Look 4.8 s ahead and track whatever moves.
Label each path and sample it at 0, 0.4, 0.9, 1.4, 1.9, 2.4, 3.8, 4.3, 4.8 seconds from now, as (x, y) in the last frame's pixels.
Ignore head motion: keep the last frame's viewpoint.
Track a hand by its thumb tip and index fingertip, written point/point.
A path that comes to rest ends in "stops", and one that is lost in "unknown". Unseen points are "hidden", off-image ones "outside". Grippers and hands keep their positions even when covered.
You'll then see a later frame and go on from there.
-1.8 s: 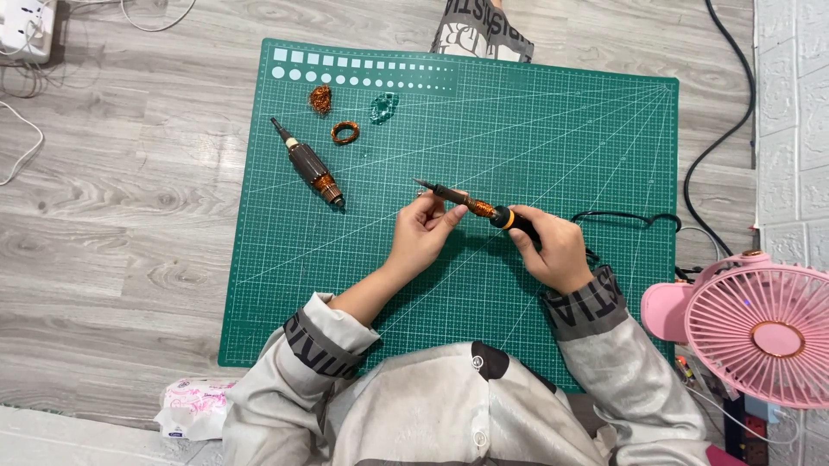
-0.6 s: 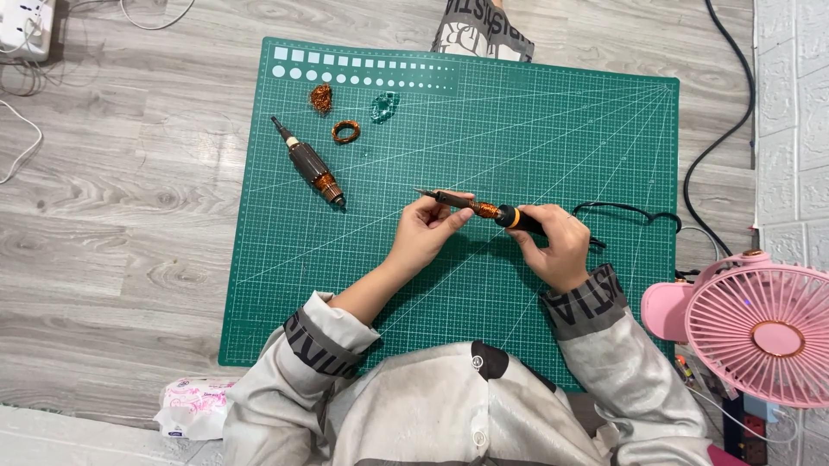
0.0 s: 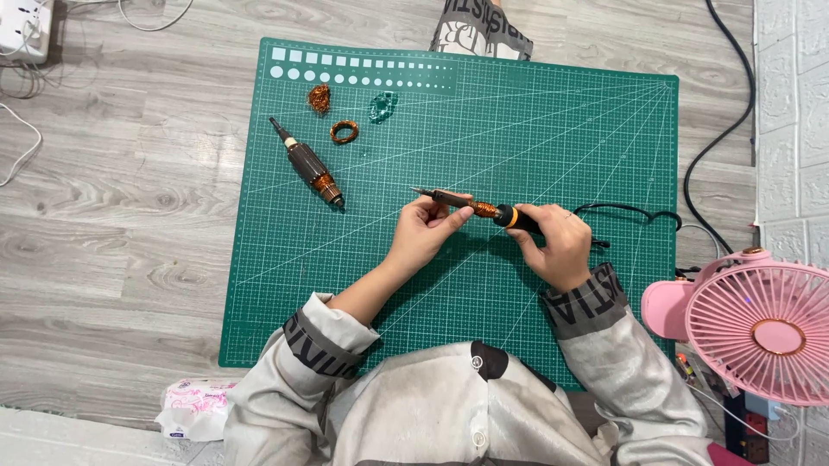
black and orange soldering iron wrapped with copper wire: (505, 215) (501, 214) (502, 223) (477, 188) (429, 160) (411, 149) (499, 204) (503, 215) (407, 155)
left hand: (470, 214)/(470, 198) (467, 212)/(465, 197) (472, 218)/(468, 208) (440, 187)/(438, 174) (380, 150)/(382, 140) (368, 147)/(361, 139) (455, 203)/(453, 197) (467, 217)/(471, 203) (351, 147)/(360, 140)
right hand: (507, 225)/(517, 205) (506, 224)/(514, 203) (506, 234)/(510, 213) (557, 205)/(557, 195) (585, 189)/(581, 205) (617, 162)/(621, 181) (531, 216)/(527, 204) (539, 217)/(526, 214) (579, 189)/(593, 213)

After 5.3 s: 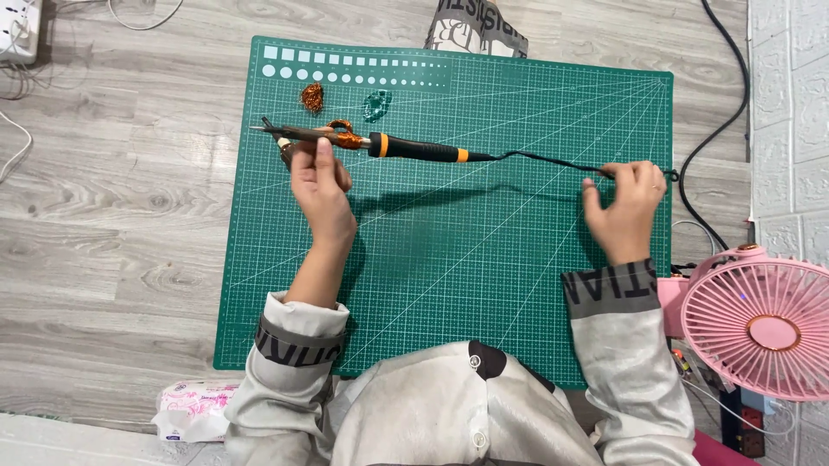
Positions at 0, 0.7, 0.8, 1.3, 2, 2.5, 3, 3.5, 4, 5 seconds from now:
black and orange soldering iron wrapped with copper wire: (378, 145) (453, 195) (456, 198) (460, 200) (442, 183) (404, 154) (457, 185) (491, 211) (508, 236) (513, 260)
left hand: (322, 144)/(330, 131) (418, 193)/(428, 179) (420, 196)/(433, 185) (418, 194)/(430, 183) (397, 173)/(405, 162) (349, 154)/(352, 137) (422, 184)/(419, 174) (466, 225)/(461, 214) (486, 265)/(486, 251) (495, 289)/(495, 261)
right hand: (586, 179)/(602, 175) (501, 213)/(504, 173) (491, 220)/(495, 180) (508, 215)/(506, 198) (535, 207)/(530, 195) (629, 168)/(636, 176) (502, 224)/(510, 192) (494, 222)/(506, 196) (497, 233)/(501, 215) (489, 279)/(501, 246)

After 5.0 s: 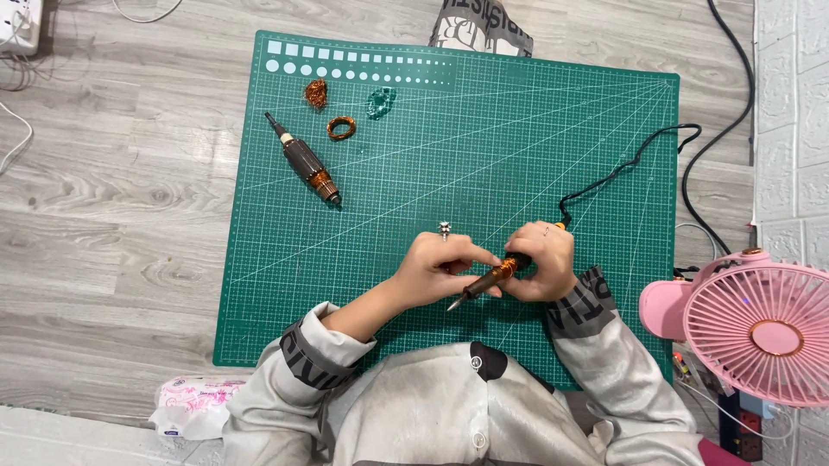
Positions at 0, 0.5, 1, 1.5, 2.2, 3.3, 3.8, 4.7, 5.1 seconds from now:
black and orange soldering iron wrapped with copper wire: (516, 260) (514, 256) (521, 231) (527, 229) (522, 235) (496, 256) (510, 225) (502, 239) (507, 226)
left hand: (497, 289)/(498, 262) (494, 287)/(498, 274) (489, 254)/(488, 220) (481, 230)/(478, 234) (473, 238)/(474, 235) (450, 252)/(447, 245) (464, 229)/(462, 228) (453, 247)/(454, 246) (464, 241)/(458, 243)
right hand: (491, 279)/(503, 246) (490, 270)/(501, 239) (506, 242)/(513, 207) (516, 242)/(520, 211) (507, 232)/(520, 221) (476, 264)/(488, 250) (492, 230)/(503, 210) (483, 245)/(486, 231) (487, 233)/(490, 220)

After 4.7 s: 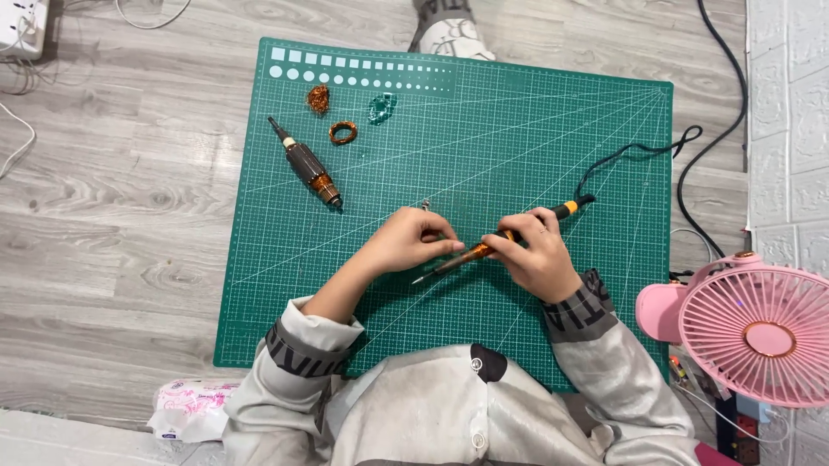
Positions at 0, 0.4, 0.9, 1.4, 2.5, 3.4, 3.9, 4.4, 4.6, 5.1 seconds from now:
black and orange soldering iron wrapped with copper wire: (503, 241) (507, 228) (537, 226) (502, 234) (515, 229) (526, 216) (507, 234) (510, 222) (518, 218) (523, 228)
left hand: (454, 248)/(455, 248) (465, 242)/(458, 244) (479, 235)/(478, 239) (449, 234)/(448, 230) (465, 237)/(470, 242) (477, 231)/(481, 225) (462, 246)/(463, 236) (460, 234)/(458, 234) (471, 228)/(471, 223) (471, 232)/(476, 229)
right hand: (484, 246)/(486, 233) (488, 235)/(490, 222) (515, 230)/(522, 208) (483, 241)/(485, 230) (494, 234)/(495, 220) (508, 219)/(515, 202) (491, 237)/(490, 229) (496, 223)/(495, 211) (503, 218)/(506, 202) (506, 230)/(508, 212)

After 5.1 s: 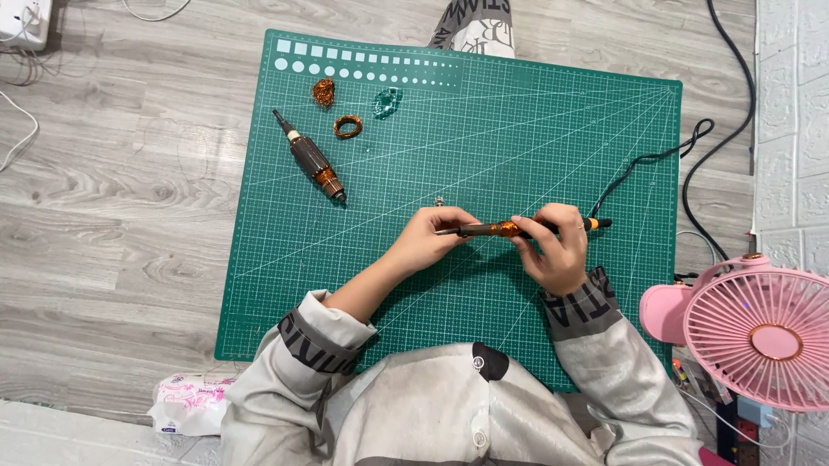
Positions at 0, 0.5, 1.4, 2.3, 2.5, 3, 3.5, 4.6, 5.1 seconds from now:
black and orange soldering iron wrapped with copper wire: (528, 229) (506, 237) (536, 227) (523, 226) (532, 220) (530, 238) (513, 237) (516, 245) (513, 231)
left hand: (476, 232)/(481, 229) (449, 242)/(449, 236) (476, 227)/(476, 231) (474, 232)/(475, 229) (476, 231)/(479, 227) (471, 232)/(474, 234) (462, 227)/(458, 223) (459, 240)/(452, 234) (462, 233)/(460, 232)
right hand: (512, 230)/(514, 213) (486, 242)/(483, 230) (515, 227)/(523, 207) (506, 226)/(509, 213) (513, 218)/(518, 206) (510, 240)/(514, 222) (498, 237)/(499, 227) (500, 250)/(501, 236) (496, 231)/(499, 220)

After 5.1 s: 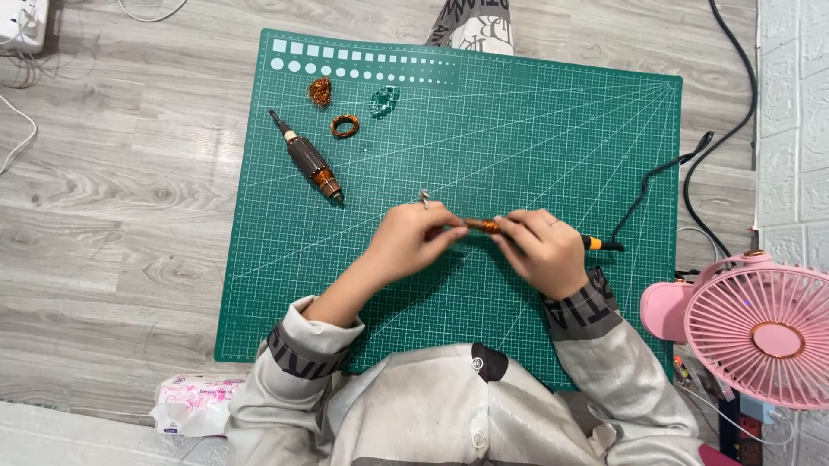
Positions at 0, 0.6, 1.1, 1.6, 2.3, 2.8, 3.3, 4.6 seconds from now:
black and orange soldering iron wrapped with copper wire: (513, 230) (544, 228) (514, 239) (524, 222) (521, 248) (510, 236) (538, 223) (531, 234)
left hand: (461, 233)/(459, 232) (465, 212)/(469, 218) (447, 204)/(433, 210) (488, 251)/(489, 247) (466, 231)/(463, 228) (468, 232)/(462, 234) (478, 227)/(486, 226) (470, 228)/(473, 230)
right hand: (496, 231)/(499, 219) (527, 229)/(533, 209) (498, 239)/(499, 228) (509, 224)/(514, 211) (501, 257)/(503, 240) (494, 236)/(495, 226) (521, 222)/(526, 206) (512, 237)/(515, 214)

